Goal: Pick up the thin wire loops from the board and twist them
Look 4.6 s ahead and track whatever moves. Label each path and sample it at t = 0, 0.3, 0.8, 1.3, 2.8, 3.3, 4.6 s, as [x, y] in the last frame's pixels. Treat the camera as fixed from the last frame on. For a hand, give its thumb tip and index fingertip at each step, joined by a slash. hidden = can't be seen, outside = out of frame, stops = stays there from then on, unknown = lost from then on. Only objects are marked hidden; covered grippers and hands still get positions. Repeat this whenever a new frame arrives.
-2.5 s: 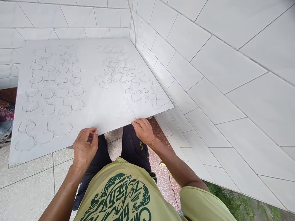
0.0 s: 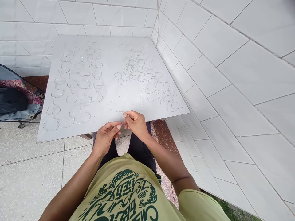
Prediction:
thin curved wire loop: [115, 108] [120, 110] [124, 115] [120, 123] [119, 127] stops
left hand: [121, 127]/[122, 124] [119, 123]/[120, 123] [116, 125]/[118, 127] [110, 123]/[110, 126] [114, 127]/[114, 128] [114, 124]/[113, 125] [117, 122]/[117, 124]
right hand: [125, 116]/[122, 117] [124, 118]/[122, 120] [122, 116]/[119, 117] [121, 121]/[119, 123] [124, 123]/[121, 124] [124, 127]/[124, 133] [124, 123]/[122, 128]

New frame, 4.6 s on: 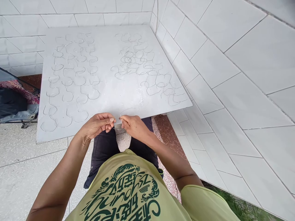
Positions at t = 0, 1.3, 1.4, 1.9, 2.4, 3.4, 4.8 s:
thin curved wire loop: [118, 124] [120, 123] [120, 123] [121, 125] [122, 131] [118, 142] [120, 135]
left hand: [115, 120]/[115, 121] [119, 121]/[120, 121] [119, 121]/[120, 122] [122, 122]/[121, 121] [123, 125]/[121, 127] [124, 135]/[122, 137] [122, 126]/[121, 129]
right hand: [123, 121]/[121, 126] [127, 125]/[121, 125] [127, 125]/[121, 124] [126, 125]/[127, 131] [125, 120]/[122, 121] [130, 124]/[127, 128] [128, 119]/[125, 118]

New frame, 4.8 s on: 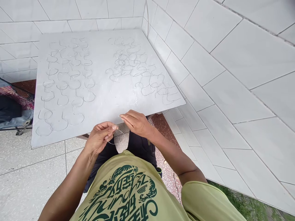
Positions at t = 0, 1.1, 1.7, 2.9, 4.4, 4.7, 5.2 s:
thin curved wire loop: [116, 136] [118, 129] [119, 129] [97, 115] [89, 112] stops
left hand: [117, 126]/[117, 129] [117, 122]/[117, 124] [114, 126]/[117, 126] [111, 140]/[114, 142] [123, 77]/[126, 82] [123, 77]/[126, 82] [124, 79]/[126, 85]
right hand: [123, 120]/[120, 119] [121, 127]/[124, 132] [123, 121]/[126, 126] [105, 114]/[108, 117] [133, 101]/[133, 104] [144, 94]/[144, 95] [142, 92]/[143, 93]

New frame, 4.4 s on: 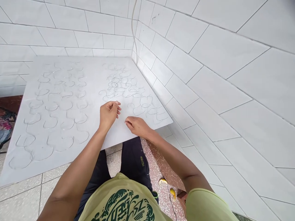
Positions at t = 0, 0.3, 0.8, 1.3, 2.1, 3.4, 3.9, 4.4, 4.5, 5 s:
thin curved wire loop: [139, 111] [139, 111] [137, 113] [135, 112] [126, 123] [125, 102] [118, 98] [121, 99] [118, 97] [114, 95]
left hand: [118, 102]/[120, 106] [118, 101]/[120, 104] [119, 102]/[120, 107] [119, 103]/[121, 107] [113, 99]/[115, 101] [115, 98]/[117, 101] [120, 99]/[117, 97] [122, 100]/[124, 100] [119, 97]/[120, 97] [110, 93]/[112, 94]
right hand: [127, 123]/[127, 125] [137, 115]/[137, 116] [135, 113]/[136, 114] [137, 113]/[136, 114] [130, 115]/[129, 117] [123, 99]/[123, 98] [119, 94]/[120, 96] [118, 97]/[119, 98] [118, 95]/[119, 97] [119, 91]/[119, 94]

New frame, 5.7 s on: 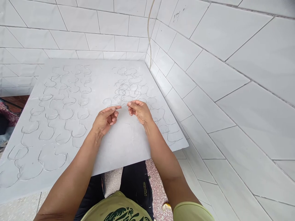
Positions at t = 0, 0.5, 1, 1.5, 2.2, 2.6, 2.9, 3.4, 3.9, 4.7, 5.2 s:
thin curved wire loop: [124, 106] [118, 114] [105, 111] [117, 112] [118, 111] [116, 112] [115, 113] [116, 113] [116, 112] [119, 110] [123, 112]
left hand: [116, 109]/[121, 108] [119, 107]/[120, 107] [109, 103]/[112, 105] [117, 109]/[119, 105] [114, 106]/[116, 109] [113, 105]/[115, 108] [113, 104]/[114, 110] [114, 105]/[116, 112] [113, 105]/[115, 110] [115, 105]/[118, 109] [123, 112]/[123, 118]
right hand: [128, 103]/[129, 106] [124, 106]/[126, 110] [120, 110]/[123, 115] [121, 118]/[126, 118] [122, 106]/[123, 116] [120, 111]/[118, 115] [117, 114]/[117, 118] [119, 112]/[121, 118] [118, 111]/[119, 117] [123, 104]/[121, 108] [125, 103]/[123, 108]

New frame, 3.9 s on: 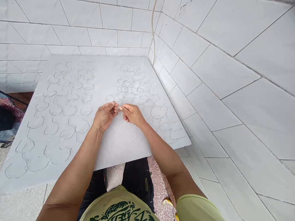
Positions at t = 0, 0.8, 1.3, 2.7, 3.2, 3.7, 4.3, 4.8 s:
thin curved wire loop: [118, 109] [122, 107] [125, 108] [121, 108] [121, 105] [120, 109] stops
left hand: [115, 102]/[117, 106] [117, 102]/[121, 106] [126, 109]/[126, 114] [120, 107]/[119, 112] [115, 102]/[117, 106] [115, 104]/[119, 104] [116, 106]/[117, 105] [118, 107]/[118, 106]
right hand: [120, 108]/[122, 114] [125, 101]/[123, 105] [128, 99]/[125, 104] [128, 100]/[125, 106] [126, 104]/[125, 108] [123, 112]/[119, 112] [124, 113]/[120, 113] [123, 107]/[125, 116]

